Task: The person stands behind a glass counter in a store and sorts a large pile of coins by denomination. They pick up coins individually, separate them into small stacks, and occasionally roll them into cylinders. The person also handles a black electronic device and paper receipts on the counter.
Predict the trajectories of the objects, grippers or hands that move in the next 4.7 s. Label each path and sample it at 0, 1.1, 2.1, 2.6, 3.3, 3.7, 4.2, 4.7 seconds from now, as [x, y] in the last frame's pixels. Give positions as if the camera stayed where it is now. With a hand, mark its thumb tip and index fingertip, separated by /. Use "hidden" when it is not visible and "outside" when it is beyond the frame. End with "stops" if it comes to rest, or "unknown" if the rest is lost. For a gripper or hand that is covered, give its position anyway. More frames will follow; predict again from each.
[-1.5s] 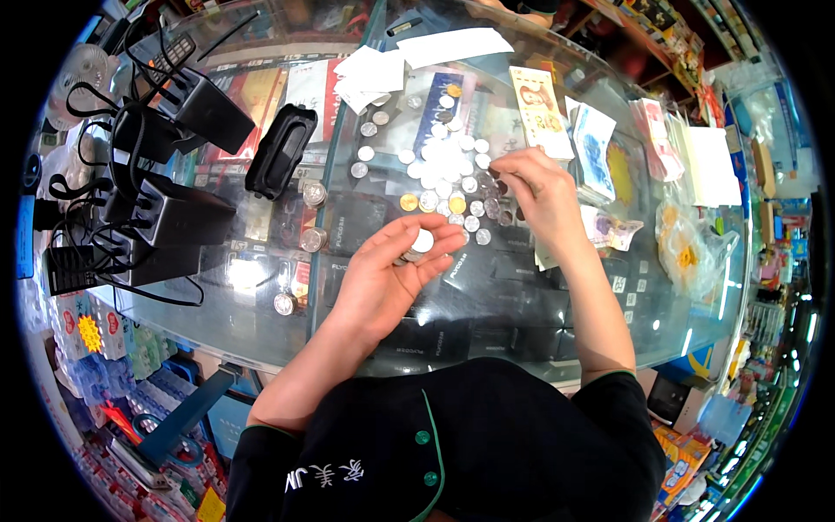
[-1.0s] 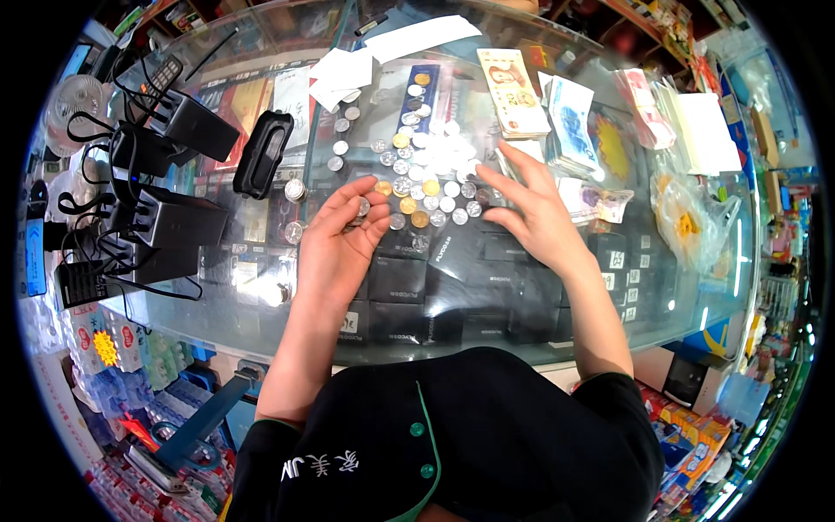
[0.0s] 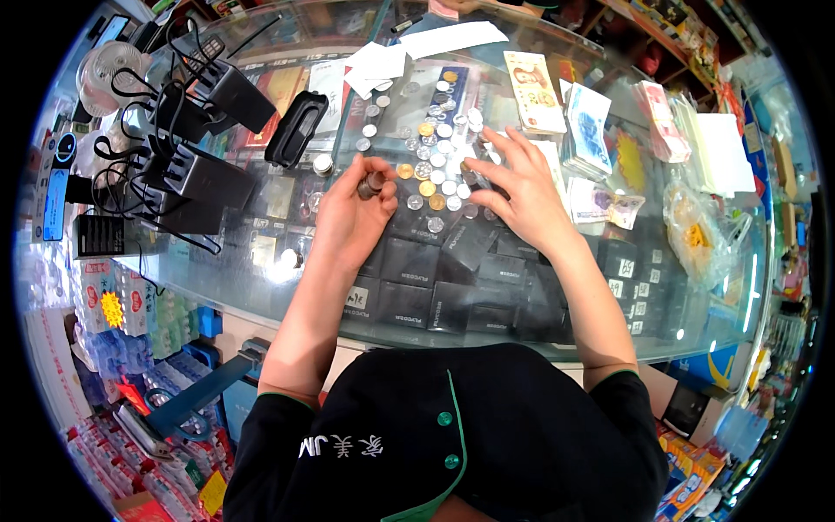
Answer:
stack of silver coins: [370, 185] hidden [254, 219] [259, 218] [264, 226] stops
stack of silver coins: [322, 163] [322, 163] hidden hidden [334, 160] [294, 184] [282, 196] [282, 196]
stack of silver coins: [316, 202] [316, 202] [316, 202] [316, 202] [316, 202] [316, 202] [330, 195] [290, 231]
left hand: [360, 157]/[380, 163] [374, 270]/[416, 277] [241, 294]/[255, 279] [268, 295]/[270, 280] [323, 255]/[315, 236] [312, 257]/[310, 237] [302, 253]/[305, 239] [294, 259]/[289, 238]
right hand: [472, 204]/[466, 164] [410, 326]/[404, 323] [289, 216]/[285, 202] [295, 211]/[286, 184] [337, 143]/[351, 141] [310, 162]/[319, 165] [335, 180]/[345, 180] [305, 217]/[310, 207]

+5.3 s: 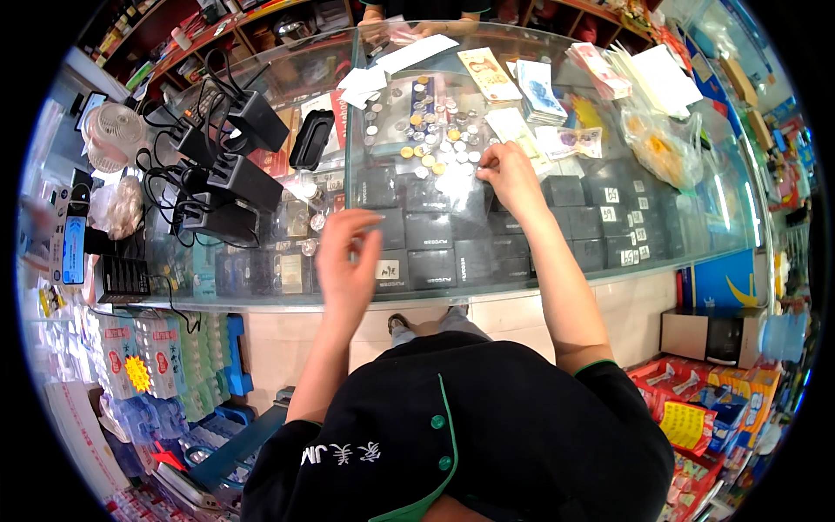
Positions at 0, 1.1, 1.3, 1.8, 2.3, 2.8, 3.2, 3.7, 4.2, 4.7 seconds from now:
stack of gold coins: hidden [421, 186] [413, 199] [410, 188] [414, 181] [401, 184] [396, 186] [398, 174] [399, 161] [405, 166]
left hand: [375, 235]/[375, 219] [398, 182]/[415, 172] [402, 186]/[418, 175] [408, 187]/[421, 173] [403, 181]/[418, 168] [385, 179]/[406, 167] [382, 176]/[403, 163] [373, 170]/[380, 192] [387, 145]/[404, 142] [394, 149]/[411, 143]
right hand: [484, 175]/[488, 162] [436, 170]/[438, 160] [436, 165]/[442, 154] [429, 154]/[431, 144] [427, 155]/[430, 148] [412, 158]/[417, 149] [417, 151]/[421, 144] [491, 174]/[493, 171] [455, 140]/[465, 134] [425, 124]/[425, 114]

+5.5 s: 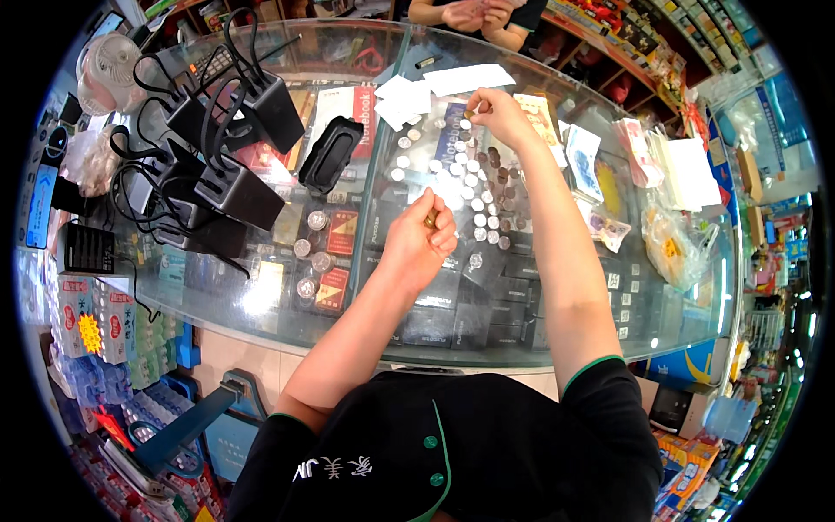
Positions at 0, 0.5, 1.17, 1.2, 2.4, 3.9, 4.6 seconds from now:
stack of gold coins: [431, 218] [433, 211] [430, 210] [435, 210] [438, 217] [470, 277] [447, 304]
left hand: [425, 190]/[441, 204] [426, 187]/[450, 185] [424, 185]/[447, 181] [425, 186]/[448, 183] [435, 191]/[446, 200] [460, 235]/[498, 242] [434, 264]/[474, 254]
right hand: [472, 119]/[474, 110] [479, 140]/[484, 131] [468, 174]/[471, 168] [482, 164]/[485, 159] [473, 146]/[479, 137] [478, 292]/[484, 276] [446, 325]/[451, 305]

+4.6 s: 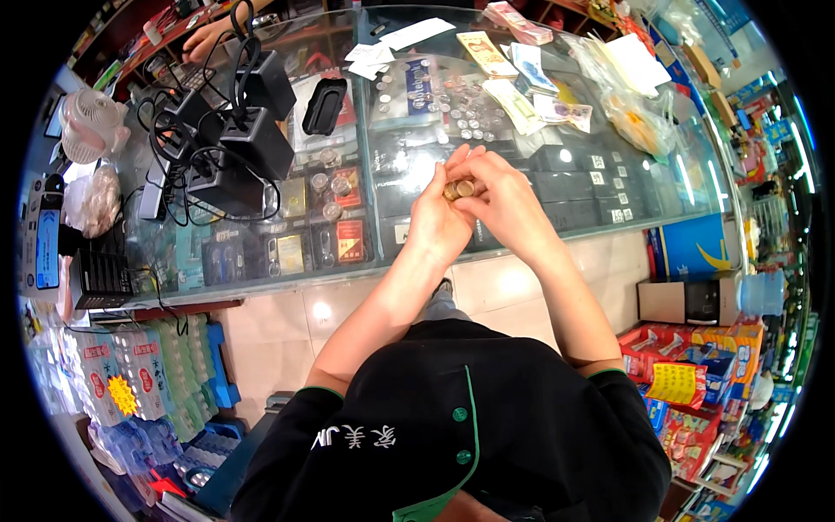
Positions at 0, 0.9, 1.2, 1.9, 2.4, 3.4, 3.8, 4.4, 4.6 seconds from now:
stack of gold coins: [458, 189] [473, 195] [502, 182] [541, 165] [540, 164] [546, 161] [545, 160] [553, 161] [553, 161]
left hand: [436, 161]/[466, 147] [434, 163]/[485, 157] [447, 157]/[487, 159] [450, 111]/[460, 117] [436, 109]/[454, 117] [435, 115]/[449, 120] [431, 115]/[444, 118] [437, 113]/[448, 111] [440, 112]/[451, 111]
right hand: [463, 203]/[461, 182] [474, 207]/[469, 190] [508, 191]/[505, 178] [536, 174]/[540, 156] [532, 169]/[537, 155] [540, 162]/[541, 154] [540, 168]/[543, 150] [552, 175]/[549, 160] [553, 175]/[550, 160]

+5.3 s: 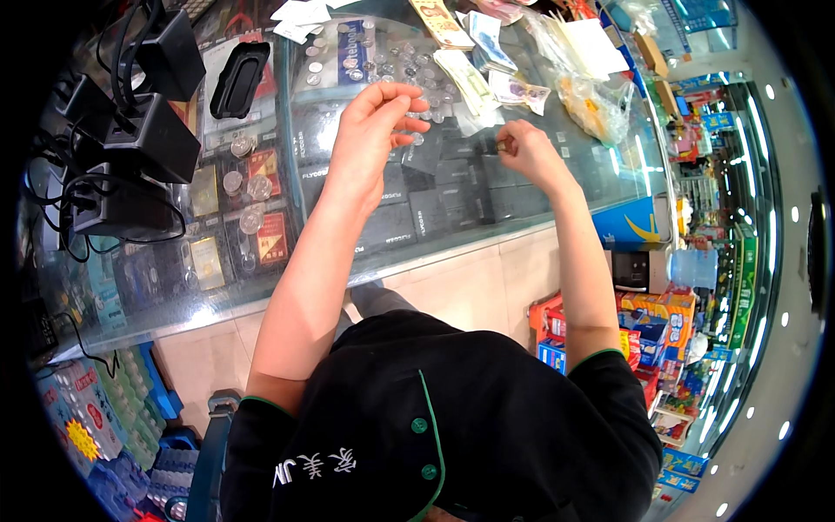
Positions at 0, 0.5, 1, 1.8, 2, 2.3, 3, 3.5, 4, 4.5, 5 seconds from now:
stack of gold coins: [505, 145] [452, 151] [431, 133] [435, 133] [431, 134] [430, 136] [431, 137] [429, 139] [430, 144] [428, 142] [468, 140]
left hand: [404, 97]/[418, 95] [439, 128]/[466, 130] [420, 130]/[431, 114] [424, 142]/[436, 122] [428, 147]/[435, 120] [427, 153]/[436, 123] [430, 152]/[438, 121] [422, 122]/[442, 116] [407, 106]/[446, 121] [396, 104]/[446, 121] [416, 113]/[453, 129]
right hand: [505, 153]/[502, 140] [455, 162]/[451, 144] [443, 137]/[439, 125] [457, 129]/[448, 120] [454, 131]/[448, 120] [447, 137]/[446, 126] [445, 141]/[447, 128] [436, 153]/[442, 130] [447, 153]/[434, 132] [444, 151]/[431, 135] [444, 173]/[436, 154]

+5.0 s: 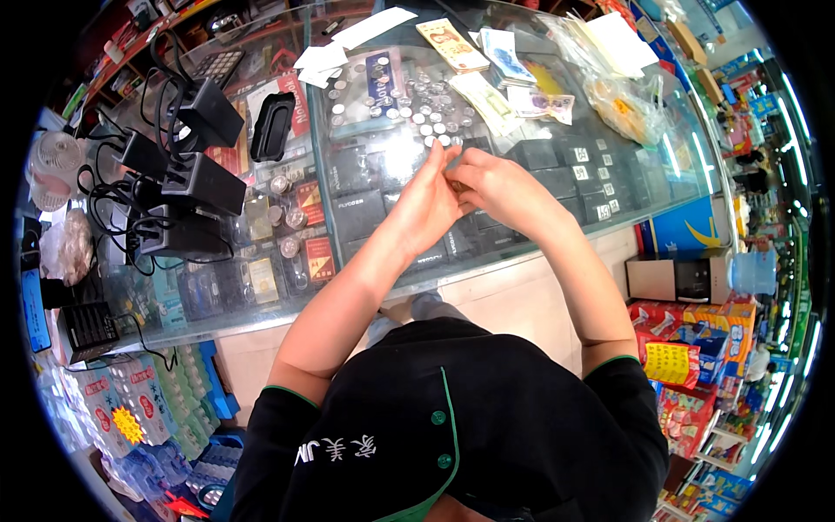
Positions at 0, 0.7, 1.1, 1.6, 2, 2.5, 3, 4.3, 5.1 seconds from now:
stack of gold coins: [488, 161] [533, 155] [531, 155] [531, 157] [531, 157] [531, 157] [531, 157] hidden hidden
left hand: [431, 142]/[472, 152] [454, 155]/[470, 156] [448, 153]/[465, 155] [385, 137]/[382, 127] unknown
right hand: [464, 196]/[454, 178] [533, 164]/[529, 153] [529, 166]/[529, 152] [522, 135]/[519, 106] [428, 123]/[413, 94] [470, 160]/[467, 142] [439, 174]/[443, 158] [468, 132]/[470, 120] [463, 122]/[469, 115]

